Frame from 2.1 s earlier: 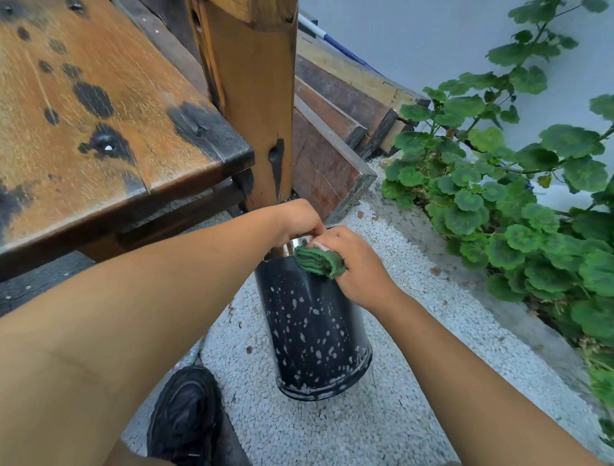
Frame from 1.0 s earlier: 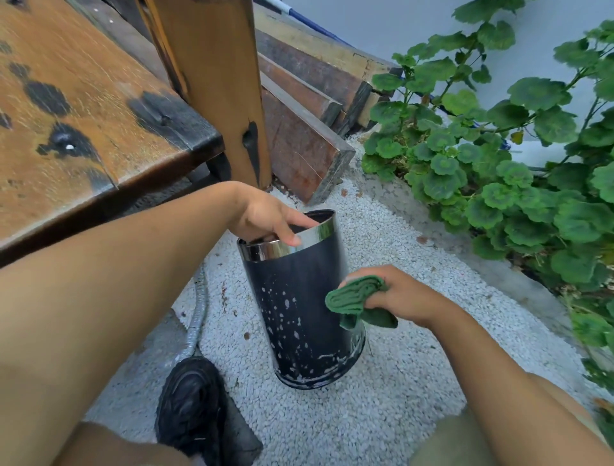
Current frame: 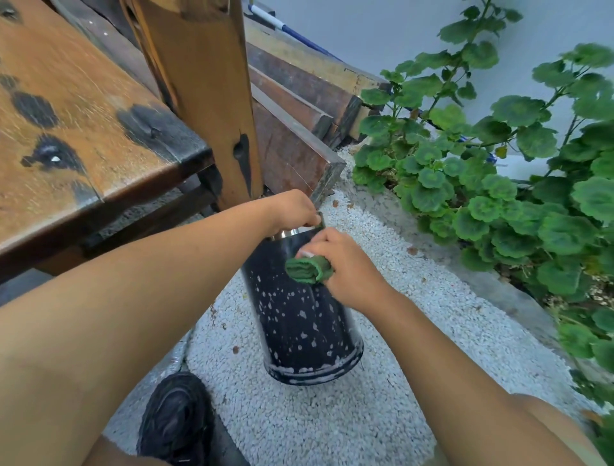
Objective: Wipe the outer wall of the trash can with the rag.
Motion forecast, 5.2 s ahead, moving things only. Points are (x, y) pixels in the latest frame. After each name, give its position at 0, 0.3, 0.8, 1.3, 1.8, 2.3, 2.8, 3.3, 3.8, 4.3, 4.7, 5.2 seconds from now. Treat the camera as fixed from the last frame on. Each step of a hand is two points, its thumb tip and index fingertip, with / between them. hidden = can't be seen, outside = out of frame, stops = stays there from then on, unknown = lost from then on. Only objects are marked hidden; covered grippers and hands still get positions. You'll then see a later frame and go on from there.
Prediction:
black trash can with a silver rim: (302, 298) (294, 293) (310, 295) (308, 294) (298, 280) (302, 280) (305, 281) (305, 278) (310, 277) (308, 277) (308, 277) (311, 272)
green rag: (309, 269) (323, 329) (360, 319) (308, 248) (315, 292) (351, 328) (300, 253) (308, 257) (338, 324) (311, 281) (278, 255) (303, 323)
left hand: (317, 220)/(312, 223) (311, 209)/(304, 213) (330, 218)/(323, 226) (315, 219)/(318, 229) (299, 201)/(303, 209) (300, 211)/(306, 215) (295, 220)/(319, 221) (302, 207)/(317, 207) (302, 206)/(317, 204) (301, 212)/(312, 208) (313, 191)/(306, 206) (297, 225)/(307, 204)
right hand: (319, 267)/(296, 258) (332, 327)/(308, 317) (367, 319)/(346, 312) (330, 246)/(303, 232) (337, 295)/(308, 275) (361, 325)/(338, 317) (316, 256)/(297, 239) (327, 265)/(307, 245) (361, 340)/(336, 316) (323, 290)/(307, 269) (289, 251)/(283, 241) (323, 325)/(304, 305)

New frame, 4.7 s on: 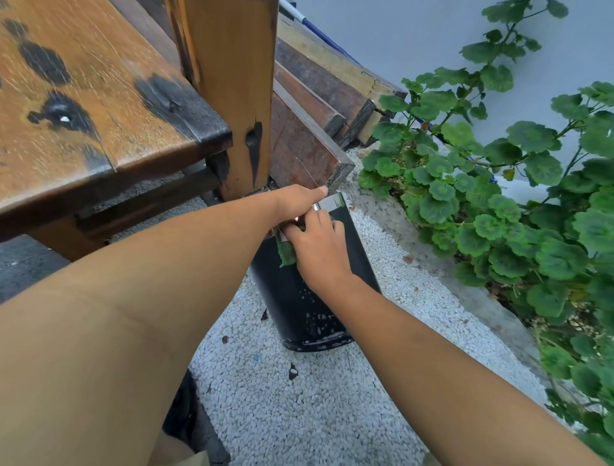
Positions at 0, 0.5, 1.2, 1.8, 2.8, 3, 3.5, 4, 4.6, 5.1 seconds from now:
black trash can with a silver rim: (312, 274) (316, 269) (315, 271) (304, 276) (302, 276) (298, 279) (296, 280) (305, 288) (307, 281) (310, 275)
green rag: (286, 248) (302, 319) (339, 329) (385, 270) (358, 262) (355, 268) (347, 322) (364, 299) (368, 289) (372, 308)
left hand: (329, 188)/(317, 202) (308, 221)/(318, 200) (309, 218)/(307, 204) (291, 218)/(274, 222) (290, 221)/(289, 227) (284, 218)/(281, 229) (283, 215)/(267, 221) (305, 215)/(295, 224) (300, 222)/(299, 220) (301, 216)/(300, 216)
right hand: (297, 246)/(292, 235) (322, 324)/(305, 302) (347, 330)/(333, 324) (392, 271)/(387, 264) (362, 248)/(362, 255) (360, 256)/(364, 257) (320, 319)/(353, 298) (358, 276)/(355, 288) (359, 270)/(371, 265) (356, 296)/(381, 276)

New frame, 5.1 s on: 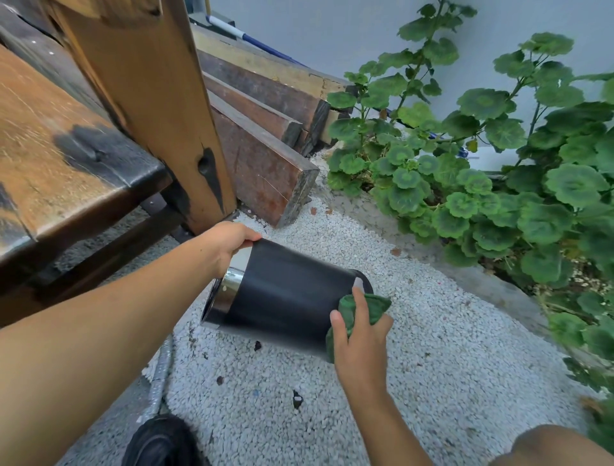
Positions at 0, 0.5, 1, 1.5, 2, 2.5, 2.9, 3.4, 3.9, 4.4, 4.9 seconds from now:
black trash can with a silver rim: (286, 298) (287, 310) (292, 305) (287, 296) (281, 294) (283, 307) (290, 303) (289, 293) (279, 313) (270, 318) (270, 315)
green rag: (357, 319) (350, 277) (353, 272) (345, 327) (337, 316) (345, 285) (350, 305) (349, 325) (359, 285) (329, 286) (329, 351)
left hand: (264, 237)/(262, 238) (276, 244)/(266, 249) (282, 249)/(256, 220) (272, 237)/(266, 242) (240, 262)/(226, 280) (263, 255)/(241, 224) (271, 239)/(275, 222) (270, 212)/(256, 222) (275, 240)/(260, 232) (248, 244)/(235, 242) (250, 240)/(237, 251)
right hand: (337, 311)/(360, 282) (340, 257)/(343, 271) (342, 254)/(348, 249) (326, 324)/(353, 296) (323, 311)/(345, 285) (326, 268)/(335, 290) (345, 287)/(350, 281) (333, 317)/(364, 289) (341, 267)/(343, 289) (316, 276)/(327, 264) (303, 357)/(334, 325)

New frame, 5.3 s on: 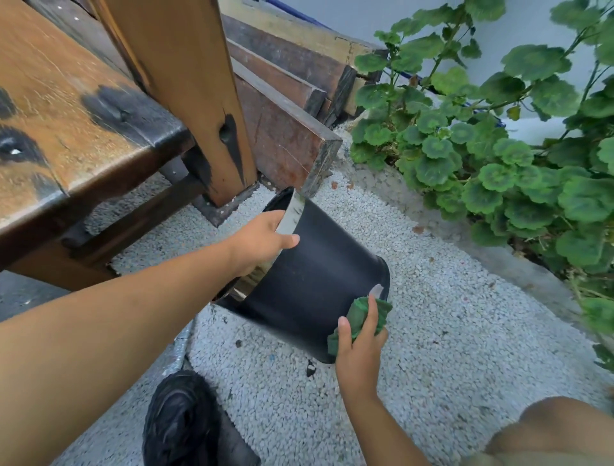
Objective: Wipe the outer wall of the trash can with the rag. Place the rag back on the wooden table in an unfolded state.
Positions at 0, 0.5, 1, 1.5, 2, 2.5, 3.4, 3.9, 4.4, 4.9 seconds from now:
black trash can with a silver rim: (302, 279) (275, 243) (291, 263) (292, 264) (290, 219) (290, 207) stops
green rag: (359, 322) (365, 290) (349, 225) (347, 222) (339, 172) (340, 163) hidden hidden hidden hidden
left hand: (297, 239)/(301, 233) (303, 251)/(301, 248) (273, 232)/(262, 232) (217, 258)/(217, 265) (222, 206)/(218, 208) (236, 168)/(227, 175) unknown
right hand: (343, 316)/(372, 292) (354, 282)/(370, 257) (330, 223)/(346, 203) (349, 242)/(362, 222) (347, 190)/(357, 174) (344, 183)/(352, 162) unknown

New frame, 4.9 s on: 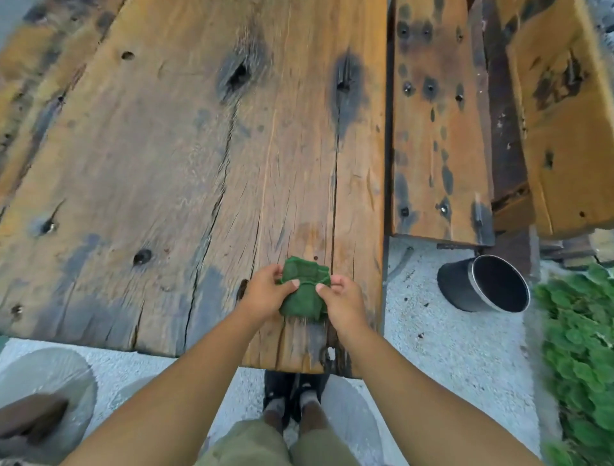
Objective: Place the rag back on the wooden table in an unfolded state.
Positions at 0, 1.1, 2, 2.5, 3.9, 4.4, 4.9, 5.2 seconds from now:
green rag: (305, 288) (310, 278) (291, 273) (283, 278) (277, 278) (280, 298) (281, 307) (287, 311)
left hand: (297, 281)/(294, 275) (295, 293)/(302, 284) (274, 268)/(273, 269) (252, 283)/(246, 285) (251, 288)/(255, 283) (239, 342)/(249, 338) (259, 348)/(261, 342) (288, 272)/(289, 262)
right hand: (318, 286)/(322, 282) (321, 294)/(326, 290) (278, 287)/(270, 273) (287, 284)/(286, 273) (308, 286)/(305, 280) (310, 338)/(305, 331) (308, 351)/(305, 343) (297, 356)/(296, 369)

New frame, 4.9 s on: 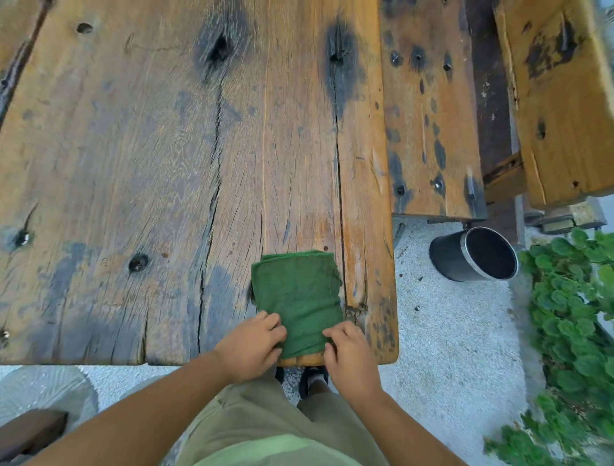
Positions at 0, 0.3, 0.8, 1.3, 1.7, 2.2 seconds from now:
green rag: (297, 303) (303, 305) (301, 300) (302, 265) stops
left hand: (280, 347)/(280, 340) (302, 266)/(301, 255) (287, 256)/(285, 252) (265, 247)/(255, 246) (288, 271)/(289, 239) (275, 297)/(276, 241)
right hand: (329, 344)/(325, 336) (317, 349)/(319, 362) (334, 322)/(339, 335) (349, 249)/(354, 252) (311, 284)/(312, 245) (325, 294)/(328, 245)

